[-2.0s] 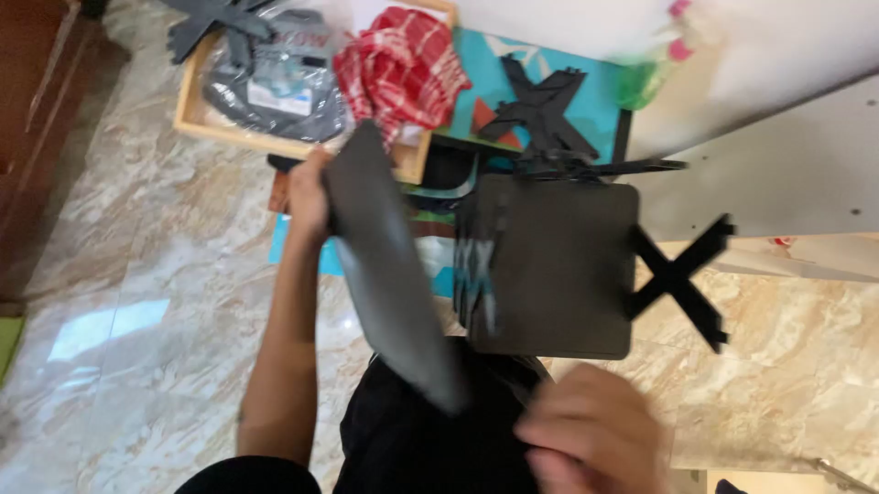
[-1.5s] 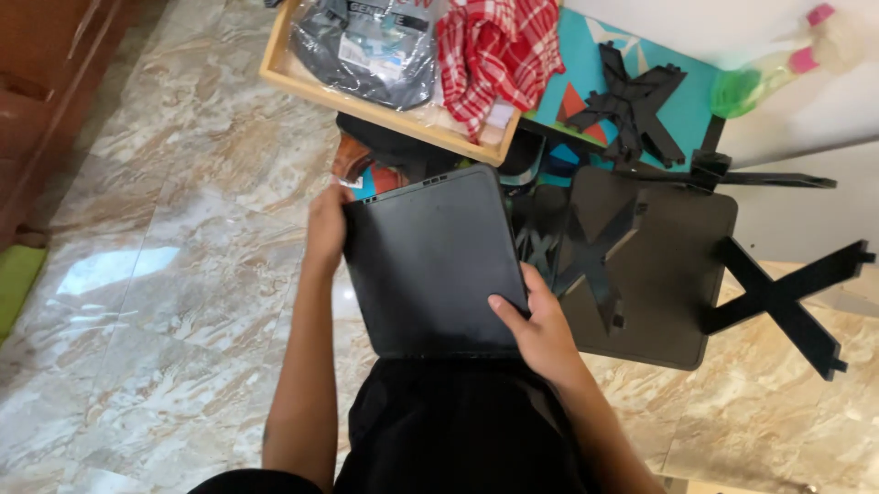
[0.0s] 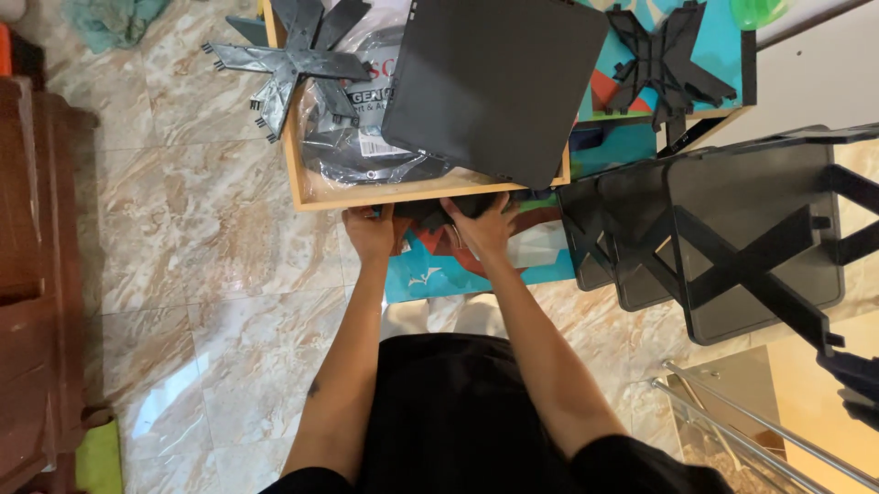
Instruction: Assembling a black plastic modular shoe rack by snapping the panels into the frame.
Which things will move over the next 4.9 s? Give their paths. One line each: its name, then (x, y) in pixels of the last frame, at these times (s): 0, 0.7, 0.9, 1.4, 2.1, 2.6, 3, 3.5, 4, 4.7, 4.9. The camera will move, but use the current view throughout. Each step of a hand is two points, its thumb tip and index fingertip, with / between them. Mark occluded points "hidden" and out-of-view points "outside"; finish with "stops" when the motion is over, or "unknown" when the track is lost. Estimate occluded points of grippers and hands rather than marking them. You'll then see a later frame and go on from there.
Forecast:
black square plastic panel: (426, 213) (432, 218) (430, 219) (401, 271) (407, 254) (557, 296) outside outside outside outside outside
left hand: (392, 199)/(372, 199) (378, 210)/(367, 205) (369, 224)/(361, 219) (317, 302)/(321, 291) (343, 338)/(338, 328) (492, 408)/(497, 357) (601, 255)/(602, 253) (675, 161)/(676, 153) (652, 114)/(647, 107) (607, 41)/(591, 3) (614, 27)/outside
right hand: (445, 204)/(508, 185) (497, 229)/(529, 197) (510, 220)/(534, 193) (502, 183)/(522, 167) (495, 291)/(491, 265) (738, 407)/(747, 364) outside outside outside outside outside

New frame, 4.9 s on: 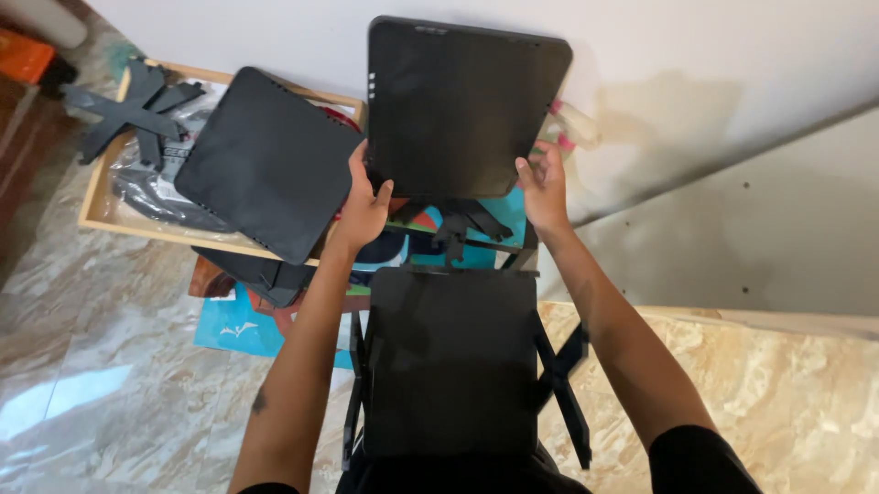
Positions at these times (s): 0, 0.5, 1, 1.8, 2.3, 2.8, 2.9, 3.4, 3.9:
black square plastic panel: (464, 110) (319, 143) (299, 174) stops
left hand: (389, 179)/(369, 139) (282, 243)/(276, 225) (276, 255)/(252, 244) (416, 262)/(431, 253) (406, 266)/(419, 264) (409, 261)/(413, 251) (405, 258)/(413, 250) (400, 283)/(404, 271) (265, 254)/(249, 261)
right hand: (518, 160)/(532, 143) (438, 160)/(424, 133) (484, 173)/(453, 177) (451, 278)/(445, 265) (480, 292)/(488, 195) (532, 352)/(539, 324) (542, 350)/(540, 323) (545, 349)/(545, 324) (607, 351)/(594, 292)

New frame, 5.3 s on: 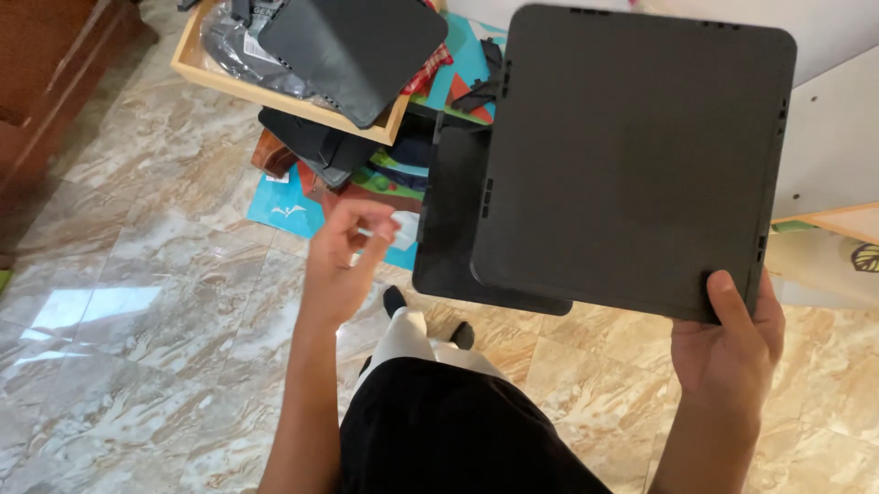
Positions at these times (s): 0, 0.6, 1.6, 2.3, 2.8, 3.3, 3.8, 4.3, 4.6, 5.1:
black square plastic panel: (635, 162) (596, 189) (590, 203) (579, 208) (585, 212) (588, 220) (579, 229) (581, 219) (562, 218) (504, 204)
left hand: (388, 229)/(389, 212) (442, 254)/(446, 203) (430, 246)/(444, 188) (456, 120)/(472, 103) (475, 132)/(485, 126) (476, 128)/(489, 128) (448, 246)/(431, 189) (462, 266)/(470, 228) (435, 257)/(431, 201) (592, 390)/(591, 347)
right hand: (724, 273)/(727, 228) (666, 295)/(669, 257) (667, 302)/(671, 267) (656, 304)/(690, 263) (661, 301)/(691, 261) (661, 307)/(696, 269) (701, 297)/(681, 272) (683, 299)/(666, 260) (675, 304)/(666, 273) (649, 298)/(628, 265)

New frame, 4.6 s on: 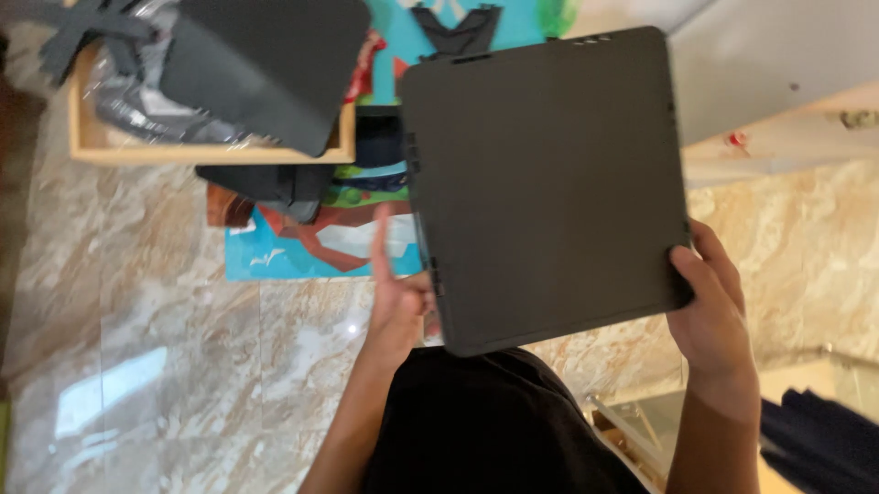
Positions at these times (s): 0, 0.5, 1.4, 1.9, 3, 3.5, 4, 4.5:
black square plastic panel: (547, 189) (480, 193) (542, 223) (529, 215) (537, 219) (532, 199) (576, 172) (582, 164)
left hand: (426, 286)/(401, 219) (627, 362)/(614, 316) (649, 298)/(663, 299) (640, 298)/(657, 301) (421, 112)/(420, 103) (420, 101)/(429, 100) (445, 13)/(525, 59) (513, 60)/(527, 86)
right hand: (693, 253)/(674, 218) (663, 251)/(631, 221) (666, 264)/(666, 222) (668, 246)/(643, 198) (654, 135)/(594, 136) (642, 143)/(614, 117) (647, 24)/(579, 50) (624, 22)/(593, 96)

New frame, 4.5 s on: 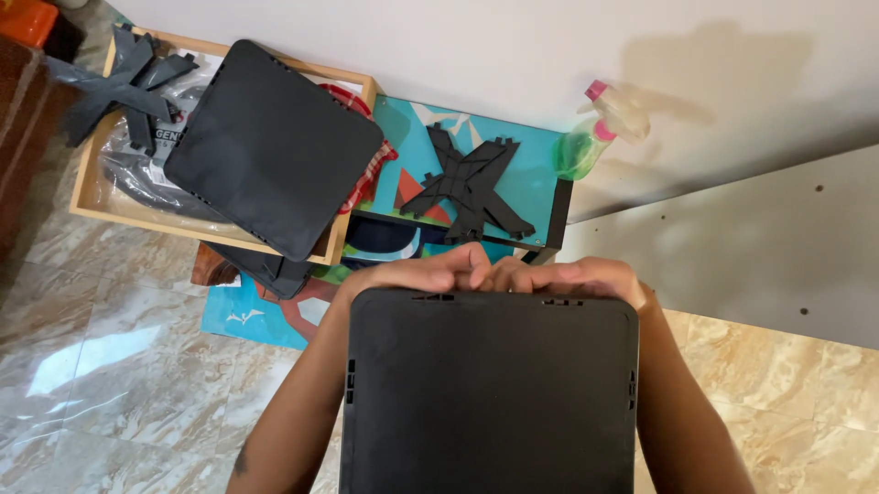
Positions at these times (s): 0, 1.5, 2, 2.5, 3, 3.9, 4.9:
black square plastic panel: (490, 401) (497, 400) (497, 396) (494, 395) (492, 393) (496, 397) (469, 385)
left hand: (444, 279)/(470, 282) (478, 261)/(473, 314) (477, 260)/(474, 311) (443, 267)/(462, 314) (442, 287)/(455, 314) (453, 287)/(489, 259) (509, 306)/(541, 303)
right hand: (568, 268)/(533, 313) (455, 362)/(493, 304) (457, 358)/(488, 297) (456, 356)/(487, 298) (451, 348)/(488, 292) (471, 345)/(503, 290) (555, 324)/(544, 297)

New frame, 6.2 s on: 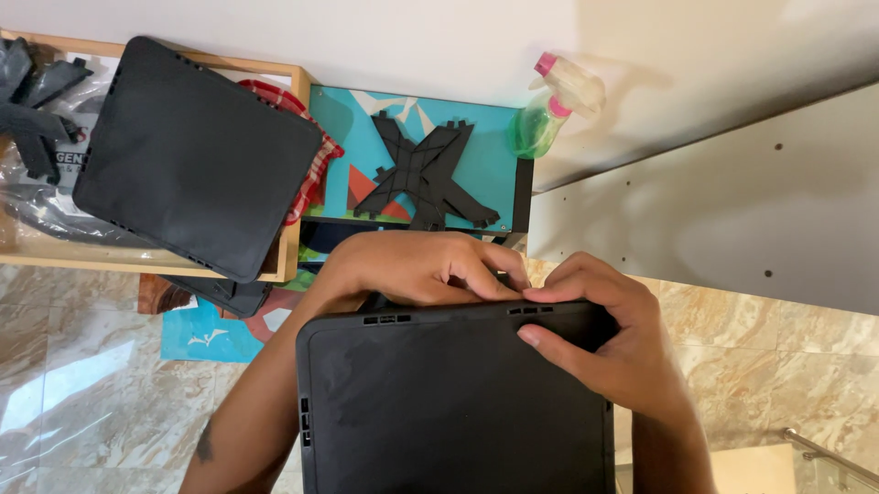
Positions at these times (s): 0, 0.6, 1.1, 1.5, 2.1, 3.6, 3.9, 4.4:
left hand: (491, 316)/(512, 325) (490, 314)/(523, 316) (504, 329)/(528, 304) (497, 318)/(512, 307) (498, 319)/(507, 310) (510, 305)/(512, 289) stops
right hand: (526, 336)/(530, 301) (525, 333)/(535, 304) (527, 317)/(541, 303) (534, 314)/(544, 302) (538, 320)/(542, 311) (552, 302)/(548, 299) stops

